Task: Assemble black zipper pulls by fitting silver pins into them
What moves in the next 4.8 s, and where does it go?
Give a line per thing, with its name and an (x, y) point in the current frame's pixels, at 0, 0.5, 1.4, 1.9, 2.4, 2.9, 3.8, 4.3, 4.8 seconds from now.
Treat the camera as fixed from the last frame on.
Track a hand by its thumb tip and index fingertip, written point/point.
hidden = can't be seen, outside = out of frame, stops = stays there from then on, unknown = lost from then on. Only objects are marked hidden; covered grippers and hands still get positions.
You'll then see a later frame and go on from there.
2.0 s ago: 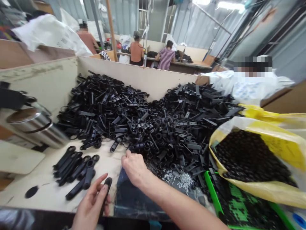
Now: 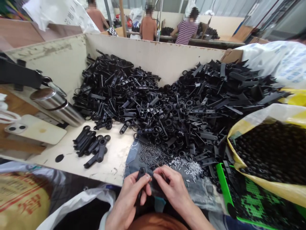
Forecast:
black zipper pull with ring end: (141, 178) (138, 179) (137, 185) (120, 168) (105, 154) stops
black zipper pull with ring end: hidden hidden hidden hidden hidden (142, 141) (146, 181) (157, 178) (147, 183)
thin metal pin tool: (164, 176) hidden hidden hidden hidden (159, 170) (169, 144) (179, 152) (165, 148)
left hand: (151, 173)/(150, 181) (152, 175)/(149, 180) (145, 173)/(144, 173) (108, 161)/(120, 161) (133, 144)/(131, 138) (135, 136)/(134, 135) (148, 164)/(149, 166) (162, 167)/(160, 165) (151, 171)/(150, 168)
right hand: (155, 173)/(153, 178) (168, 167)/(165, 169) (152, 173)/(151, 177) (162, 177)/(161, 181) (162, 176)/(160, 181) (163, 172)/(159, 174) (170, 147)/(172, 148) (176, 157)/(175, 164) (164, 152)/(163, 152)

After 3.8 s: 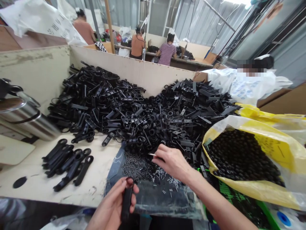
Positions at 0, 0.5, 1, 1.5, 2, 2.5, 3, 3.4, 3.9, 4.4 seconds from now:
black zipper pull with ring end: (127, 198) (139, 193) (129, 200) (132, 198) (138, 190) (144, 197) (143, 204) (146, 209) (134, 198) (134, 205)
thin metal pin tool: (153, 155) (161, 162) (148, 159) hidden hidden hidden hidden hidden (152, 184) hidden
left hand: (130, 179)/(132, 181) (144, 179)/(143, 177) (133, 185)/(133, 182) (132, 181)/(139, 179) (147, 185)/(146, 178) (149, 200)/(152, 190) (153, 209)/(156, 202) (151, 212)/(156, 217) (139, 204)/(140, 187) (143, 209)/(145, 200)
right hand: (153, 157)/(155, 159) (158, 168)/(158, 175) (148, 164)/(146, 163) (146, 178)/(146, 182) (144, 189)/(144, 185) (154, 194)/(148, 188) (155, 197)/(148, 196) (155, 206)/(148, 196) (142, 188)/(138, 183) (138, 199)/(133, 196)

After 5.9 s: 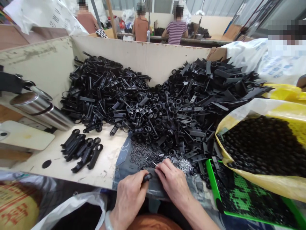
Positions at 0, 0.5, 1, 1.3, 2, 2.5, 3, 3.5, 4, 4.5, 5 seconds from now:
black zipper pull with ring end: (146, 179) (134, 178) (135, 179) (137, 178) (139, 174) (139, 177) (140, 177) (141, 177) (145, 180) (149, 183) (149, 183)
thin metal pin tool: (155, 164) (156, 169) (157, 174) (158, 178) (167, 168) (164, 171) (164, 171) (164, 174) hidden hidden hidden
left hand: (144, 178)/(149, 174) (146, 174)/(146, 178) (147, 176)/(145, 182) (148, 175)/(144, 182) (152, 169)/(148, 180) (152, 171)/(150, 181) (152, 172)/(150, 182) (153, 174)/(149, 180) (157, 177)/(149, 184) (156, 192)/(153, 174) (150, 192)/(153, 180)
right hand: (158, 166)/(156, 171) (149, 172)/(149, 178) (148, 177)/(150, 184) (152, 181)/(149, 185) (158, 171)/(155, 175) (155, 175)/(153, 179) (155, 176)/(154, 179) (155, 179)/(153, 180) (159, 184)/(157, 183) (161, 182)/(159, 182) (156, 181)/(155, 187)

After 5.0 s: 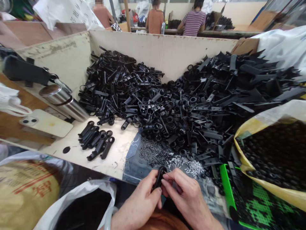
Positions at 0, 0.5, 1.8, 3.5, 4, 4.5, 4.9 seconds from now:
black zipper pull with ring end: (159, 180) (154, 179) (152, 178) hidden (159, 162) (152, 164) (150, 161)
thin metal pin tool: hidden (160, 186) (158, 183) (223, 142) (196, 160) (174, 160) (161, 161)
flat black plastic lever piece: hidden hidden hidden hidden (189, 161) (162, 172) (163, 166)
left hand: (159, 188)/(162, 176) (157, 181)/(160, 187) (157, 178)/(158, 181) unknown
right hand: (166, 179)/(165, 184) (165, 185)/(157, 179) (167, 188)/(158, 182) (220, 143)/(223, 155) (202, 161)/(203, 172) (162, 159)/(160, 162) (167, 168)/(162, 165)

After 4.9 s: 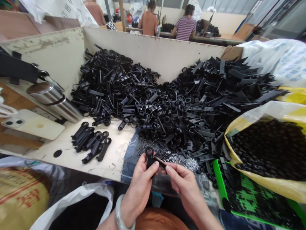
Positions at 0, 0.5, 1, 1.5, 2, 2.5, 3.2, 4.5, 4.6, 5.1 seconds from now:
black zipper pull with ring end: (150, 160) (155, 161) (154, 162) (156, 161) (160, 177) (163, 175) (161, 172) (162, 182) (163, 186) (159, 187)
thin metal pin tool: (160, 160) hidden hidden hidden hidden (177, 167) hidden (173, 177) (178, 175) (171, 183)
flat black plastic lever piece: (162, 165) (162, 164) (159, 168) (158, 167) (158, 182) (159, 179) (157, 175) (159, 186) (161, 191) (156, 189)
left hand: (160, 162)/(157, 155) (162, 164)/(162, 155) (160, 162)/(157, 157) (162, 164)/(160, 158) (162, 187)/(159, 173) (157, 182)/(158, 190) (155, 179)/(158, 186) (159, 192)/(162, 196) (161, 198)/(165, 195) (148, 197)/(158, 191)
right hand: (166, 166)/(161, 164) (168, 169)/(163, 164) (165, 174)/(160, 170) (163, 176)/(160, 170) (155, 176)/(156, 176) (161, 173)/(162, 171) (157, 169)/(156, 172) (161, 184)/(158, 178) (164, 184)/(162, 180) (160, 189)/(157, 178)

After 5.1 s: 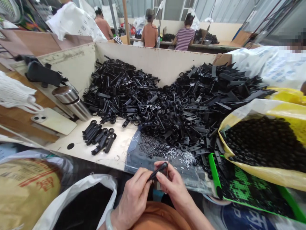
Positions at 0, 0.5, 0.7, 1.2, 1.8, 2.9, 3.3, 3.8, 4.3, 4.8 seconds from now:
black zipper pull with ring end: (158, 171) (154, 182) (152, 187) (155, 183) (154, 179) hidden (146, 187) (153, 182) (155, 176) hidden
thin metal pin tool: (168, 168) (159, 165) (155, 166) hidden hidden (129, 169) hidden hidden hidden hidden
flat black plastic lever piece: (155, 173) (151, 185) (150, 192) (152, 186) hidden hidden hidden (151, 181) (154, 178) hidden
left hand: (148, 180)/(157, 175) (150, 191)/(153, 182) (151, 198)/(154, 194) (157, 190)/(156, 189) (156, 184)/(156, 186) (154, 185)/(156, 194) (152, 185)/(155, 194) (143, 183)/(151, 177) (153, 180)/(155, 192) (153, 180)/(156, 193)
right hand: (159, 171)/(156, 165) (151, 179)/(152, 176) (152, 189)/(150, 184) (157, 187)/(153, 181) (155, 178)/(155, 167) (141, 172)/(130, 169) (145, 165)/(138, 162) (158, 172)/(155, 172) (158, 161)/(156, 164) (143, 158)/(137, 154)

